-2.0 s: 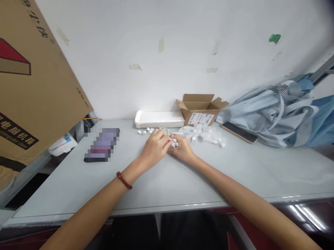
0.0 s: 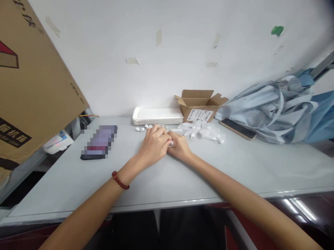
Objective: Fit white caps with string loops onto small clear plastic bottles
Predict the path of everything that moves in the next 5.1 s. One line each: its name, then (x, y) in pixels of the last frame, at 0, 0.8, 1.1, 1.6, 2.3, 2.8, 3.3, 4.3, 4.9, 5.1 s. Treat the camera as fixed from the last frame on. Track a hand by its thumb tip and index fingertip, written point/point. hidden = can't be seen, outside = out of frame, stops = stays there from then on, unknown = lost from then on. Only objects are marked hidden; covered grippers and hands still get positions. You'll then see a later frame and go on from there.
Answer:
bunch of small clear plastic bottles: (171, 142) (171, 138) (171, 140) (172, 141) (171, 143) (171, 144) (171, 142) (174, 139) (180, 131) (178, 131)
white string loop: hidden (163, 137) (165, 139) (166, 142) (166, 147) (165, 147) (166, 145) (168, 142) (176, 125) (176, 124)
left hand: (170, 141)/(169, 144) (158, 132)/(160, 133) (164, 144)/(164, 146) (165, 144)/(166, 145) (166, 138)/(163, 143) (165, 139)/(162, 146) (165, 140)/(164, 144) (160, 135)/(160, 139) (159, 134)/(159, 132) (162, 134)/(162, 124)
right hand: (167, 144)/(167, 141) (167, 146)/(169, 139) (168, 148)/(170, 141) (170, 147)/(171, 140) (175, 138)/(170, 137) (173, 140)/(169, 138) (173, 140)/(169, 136) (172, 139)/(172, 134) (171, 136)/(177, 131) (171, 136)/(177, 130)

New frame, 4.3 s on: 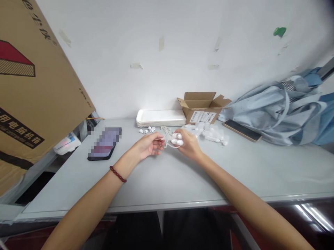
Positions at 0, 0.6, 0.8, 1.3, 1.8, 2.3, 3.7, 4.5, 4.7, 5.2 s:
bunch of small clear plastic bottles: (176, 140) (182, 133) (181, 132) (176, 139) (174, 146) (174, 145) (173, 145) (174, 142) (174, 142) (172, 144)
white string loop: (171, 143) (179, 126) (178, 126) (173, 133) (170, 139) (169, 140) (166, 142) (167, 140) (167, 139) (163, 145)
left hand: (163, 137)/(163, 141) (162, 136)/(162, 134) (165, 135)/(165, 125) (169, 137)/(171, 136) (170, 144)/(171, 148) (171, 143)/(170, 146) (170, 144)/(172, 143) (175, 146)/(174, 144) (171, 143)/(170, 143) (167, 138)/(162, 147)
right hand: (175, 141)/(175, 135) (174, 138)/(180, 132) (173, 137)/(180, 132) (172, 148)/(175, 136) (172, 158)/(169, 138) (172, 156)/(171, 137) (170, 156)/(172, 136) (172, 150)/(174, 134) stops

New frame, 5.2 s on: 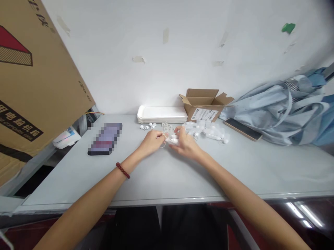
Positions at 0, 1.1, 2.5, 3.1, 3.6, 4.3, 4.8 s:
right hand: (173, 146)/(175, 134) (173, 146)/(174, 134) (173, 145)/(171, 127) (174, 146)/(170, 132) stops

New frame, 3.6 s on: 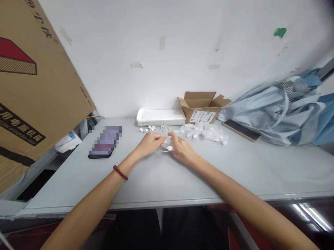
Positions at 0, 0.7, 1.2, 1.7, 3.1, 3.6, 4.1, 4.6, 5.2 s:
handful of white caps: (155, 138) (155, 137) (154, 136) (152, 136) (162, 143) stops
left hand: (168, 136)/(161, 147) (168, 138)/(163, 142) (167, 137)/(162, 144) (159, 129)/(159, 135) (169, 145)/(170, 142) (174, 143)/(170, 148) (172, 143)/(170, 145) (172, 141)/(167, 150) (174, 145)/(169, 148)
right hand: (173, 148)/(168, 136) (173, 147)/(169, 134) (173, 147)/(169, 135) (173, 146)/(170, 134) (173, 145)/(173, 134) (173, 144)/(174, 137) stops

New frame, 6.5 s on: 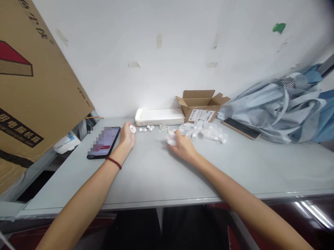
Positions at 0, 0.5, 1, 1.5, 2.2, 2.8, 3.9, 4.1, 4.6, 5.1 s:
bunch of small clear plastic bottles: (172, 140) (171, 140) (171, 139) (171, 139) (172, 138) (170, 141) (168, 143) (167, 145) (169, 146) (167, 150)
handful of white caps: (133, 129) (141, 131) stops
white string loop: hidden hidden hidden hidden hidden hidden (157, 131) (155, 132) (155, 133) (162, 136)
left hand: (131, 123)/(130, 123) (137, 124)/(139, 124) (138, 125)/(140, 124) (145, 135)/(141, 128) (142, 132)/(141, 126) (170, 138)/(177, 137) (159, 126)/(160, 130) (157, 124)/(159, 129) (157, 124)/(158, 131) (167, 137)/(168, 138)
right hand: (170, 143)/(174, 137) (170, 143)/(173, 137) (170, 144)/(173, 137) (171, 144)/(173, 138) (170, 143)/(175, 139) (164, 149)/(165, 144) (164, 150)/(165, 147) (164, 150)/(167, 148) (165, 151)/(168, 149) (164, 157)/(165, 154)

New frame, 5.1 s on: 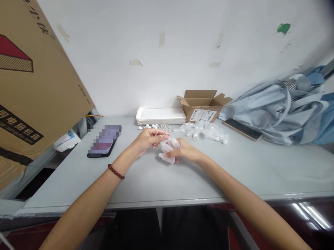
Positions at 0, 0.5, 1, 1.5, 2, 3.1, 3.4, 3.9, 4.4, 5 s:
bunch of small clear plastic bottles: (169, 150) (167, 159) (167, 157) (167, 158) (167, 158) (167, 157) (171, 150) (192, 117) (187, 124) (188, 127)
white string loop: (163, 135) (148, 121) (163, 126) (168, 127) hidden hidden hidden hidden hidden hidden
left hand: (168, 137)/(169, 137) (153, 121)/(152, 126) (167, 126)/(165, 131) (170, 128)/(168, 125) (174, 130)/(173, 131) (167, 131)/(166, 126) (168, 132)/(166, 127) (170, 133)/(167, 127) (170, 133)/(167, 127) (182, 140)/(178, 135)
right hand: (166, 157)/(166, 154) (165, 168)/(170, 164) (165, 167)/(169, 163) (166, 167)/(169, 161) (166, 168)/(168, 161) (164, 166)/(169, 162) (168, 156)/(171, 154) (190, 120)/(191, 115) (188, 127)/(189, 120) (181, 128)/(187, 119)

